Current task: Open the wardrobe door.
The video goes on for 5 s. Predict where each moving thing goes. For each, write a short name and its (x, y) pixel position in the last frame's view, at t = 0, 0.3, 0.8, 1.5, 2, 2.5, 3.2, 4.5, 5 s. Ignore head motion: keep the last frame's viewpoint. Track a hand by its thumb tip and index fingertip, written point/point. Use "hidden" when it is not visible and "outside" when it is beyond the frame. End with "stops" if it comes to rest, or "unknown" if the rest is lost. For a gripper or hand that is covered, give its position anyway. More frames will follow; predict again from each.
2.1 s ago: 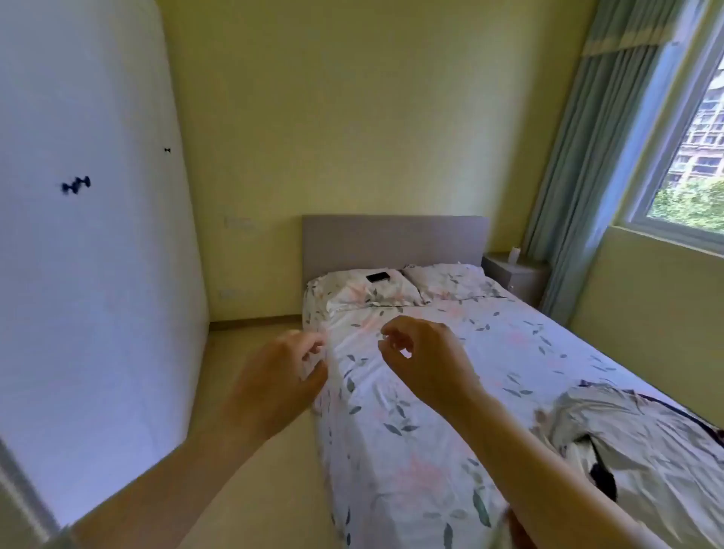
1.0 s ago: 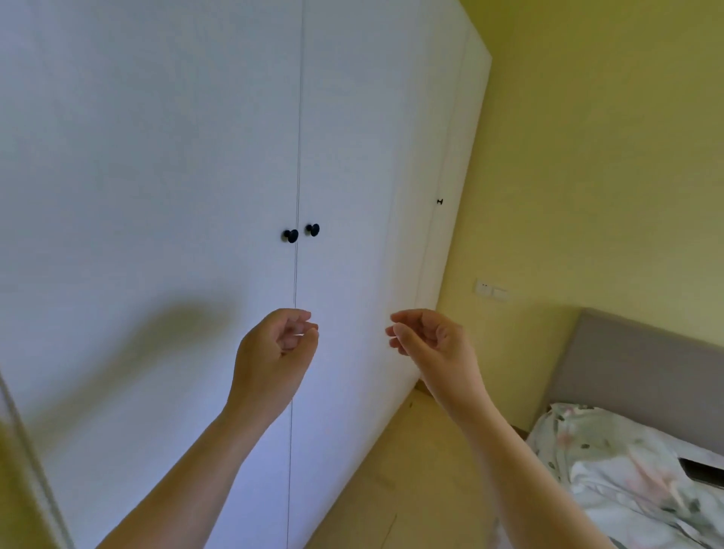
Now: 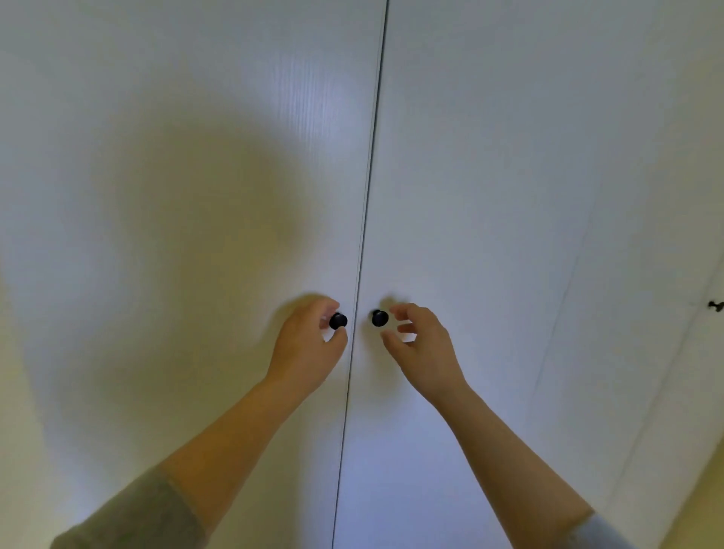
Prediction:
white wardrobe door with black knob (right-hinged): (469, 277) (466, 266) (462, 274) (503, 310) (495, 314) (541, 353) (667, 396) (636, 355) (636, 355)
white wardrobe door with black knob (left-hinged): (187, 272) (185, 258) (193, 258) (209, 279) (209, 279) (209, 279) (209, 279) (209, 279) (267, 275)
left hand: (341, 328)/(341, 312) (340, 315)/(344, 317) (335, 304)/(339, 306) (412, 312)/(438, 304) (410, 316)/(435, 307) (418, 368)/(437, 356) (552, 438)/(573, 431) (336, 337)/(332, 310) (350, 318)/(353, 312)
right hand: (385, 329)/(391, 308) (376, 318)/(372, 309) (379, 328)/(379, 319) (428, 379)/(443, 359) (393, 390)/(467, 343) (492, 456)/(492, 406) outside (410, 366)/(403, 360) (401, 322)/(400, 317)

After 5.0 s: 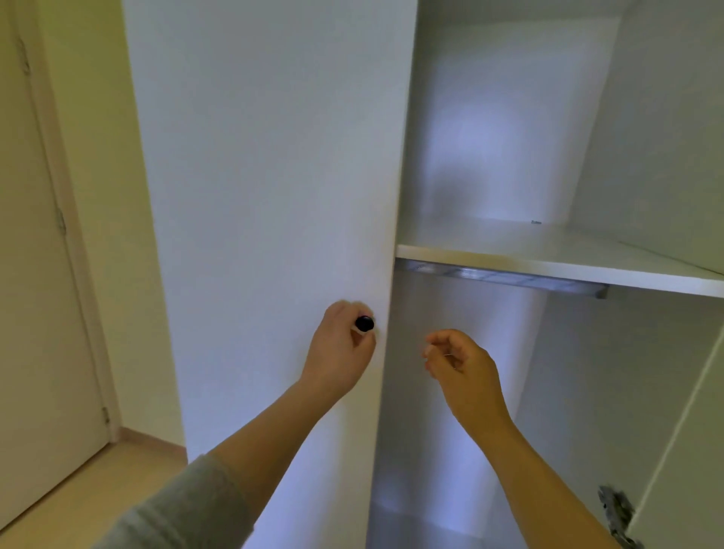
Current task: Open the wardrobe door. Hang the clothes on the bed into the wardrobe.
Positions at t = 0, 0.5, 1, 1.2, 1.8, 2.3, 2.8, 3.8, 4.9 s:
white wardrobe door with black knob (left-hinged): (277, 272) (270, 267) (272, 291) (261, 307) (55, 325) outside outside outside hidden
left hand: (369, 330)/(374, 324) (351, 356)/(357, 343) (283, 374)/(273, 339) (220, 413)/(205, 365) outside outside outside unknown
right hand: (429, 348)/(424, 341) (374, 267)/(364, 279) (362, 283)/(354, 291) (332, 299)/(328, 291) outside/(5, 430) outside outside unknown

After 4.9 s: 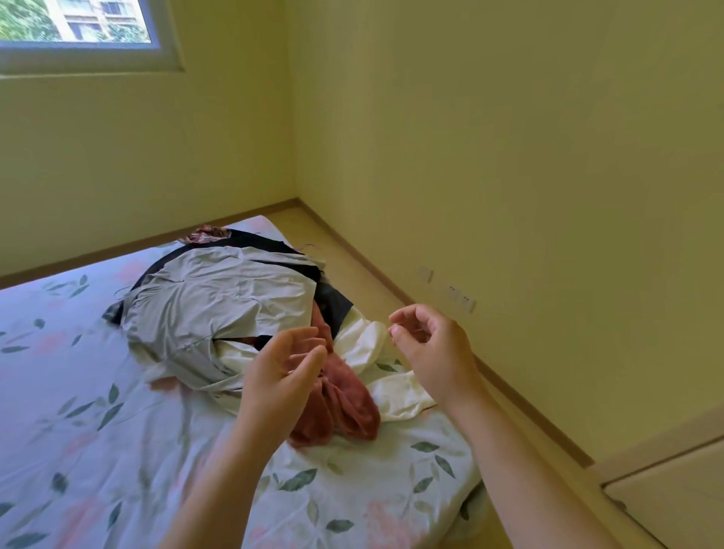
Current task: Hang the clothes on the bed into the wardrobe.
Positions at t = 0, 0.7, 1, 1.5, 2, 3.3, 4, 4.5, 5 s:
left hand: (321, 351)/(322, 334) (466, 290)/(460, 279) (506, 253)/(499, 244) (481, 234)/(475, 226) (493, 188)/(489, 182) (337, 135)/(333, 131) (263, 131)/(257, 129) (231, 143)/(226, 141) (224, 162)/(219, 163)
right hand: (394, 326)/(391, 324) (511, 270)/(510, 267) (539, 236)/(538, 233) (506, 216)/(505, 213) (499, 179)/(501, 175) (337, 125)/(336, 124) (263, 124)/(262, 123) (220, 132)/(219, 130) (208, 153)/(207, 151)

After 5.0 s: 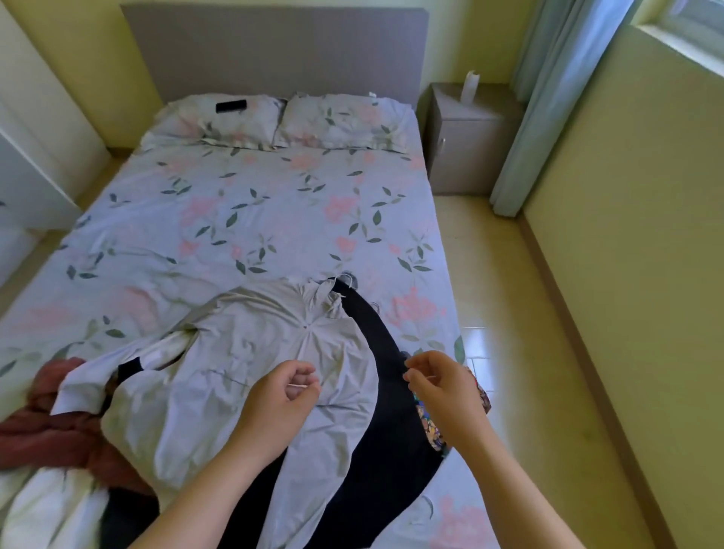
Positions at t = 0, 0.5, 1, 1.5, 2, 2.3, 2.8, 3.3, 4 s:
light gray jacket on white hanger: (226, 379) (226, 379) (226, 379) (261, 354) (250, 360) (234, 362) (228, 378) (215, 379) (226, 388)
black and colorful patterned garments on purple hangers: (390, 453) (390, 453) (390, 453) (390, 453) (390, 453) (367, 384) (357, 384) (338, 380) (349, 395)
left hand: (317, 380)/(318, 365) (343, 339)/(344, 335) (357, 314)/(342, 313) (344, 327)/(335, 321) (318, 346)/(317, 350) (305, 339)/(308, 356) (288, 352)/(286, 371) (278, 365)/(276, 384) (294, 390)/(293, 412)
right hand: (412, 371)/(404, 366) (411, 358)/(405, 354) (398, 332)/(394, 327) (395, 341)/(391, 336) (393, 343)/(388, 341) (380, 343)/(387, 331) (369, 339)/(369, 348) (354, 367)/(351, 357) (384, 413)/(392, 399)

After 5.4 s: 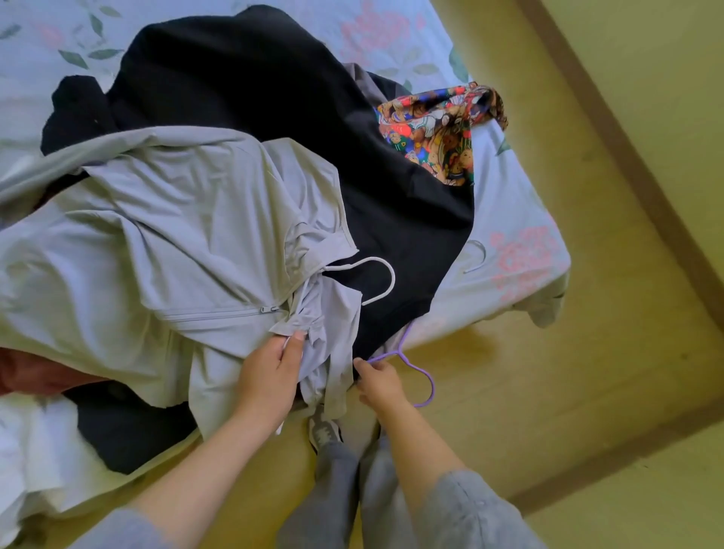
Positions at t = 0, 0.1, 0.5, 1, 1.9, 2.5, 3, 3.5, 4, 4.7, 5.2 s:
light gray jacket on white hanger: (181, 266) (180, 269) (168, 268) (156, 277) outside hidden hidden hidden hidden hidden hidden
black and colorful patterned garments on purple hangers: (339, 147) (335, 152) (347, 171) (345, 169) (317, 126) hidden hidden hidden hidden hidden hidden
left hand: (296, 330)/(295, 365) (295, 329)/(297, 363) (287, 326)/(276, 364) (269, 330)/(254, 367) (93, 224)/(61, 310) unknown
right hand: (355, 362)/(357, 375) (354, 360)/(359, 371) (345, 363)/(353, 369) (337, 352)/(338, 364) (350, 187)/(343, 204) unknown

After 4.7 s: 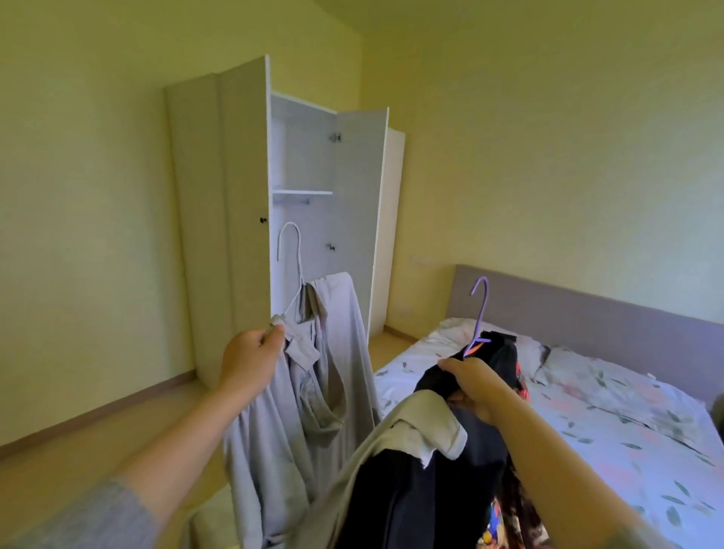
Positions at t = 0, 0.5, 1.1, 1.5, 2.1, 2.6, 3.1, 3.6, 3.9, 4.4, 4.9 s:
light gray jacket on white hanger: (300, 424) (214, 375) (102, 362) (78, 341) (129, 312) (138, 302) (189, 295) (232, 285) (245, 280) (278, 276) (297, 270)
black and colorful patterned garments on purple hangers: (441, 481) (303, 415) (204, 382) (160, 365) (169, 341) (167, 333) (207, 323) (240, 307) (250, 301) (288, 294) (306, 288)
left hand: (277, 325)/(261, 351) (192, 319)/(173, 343) (86, 314)/(66, 333) (80, 300)/(59, 313) (131, 284)/(112, 293) (151, 279)/(140, 291) (201, 277)/(190, 284) (245, 269)/(231, 272) (260, 265)/(248, 269) (288, 264)/(277, 267) (299, 257)/(291, 262)
right hand: (439, 364)/(440, 374) (307, 324)/(309, 331) (204, 316)/(207, 320) (180, 302)/(183, 307) (200, 295)/(199, 299) (209, 290)/(206, 294) (244, 287)/(241, 291) (272, 280)/(268, 281) (282, 277)/(279, 276) (311, 272)/(308, 272) (325, 266)/(324, 266)

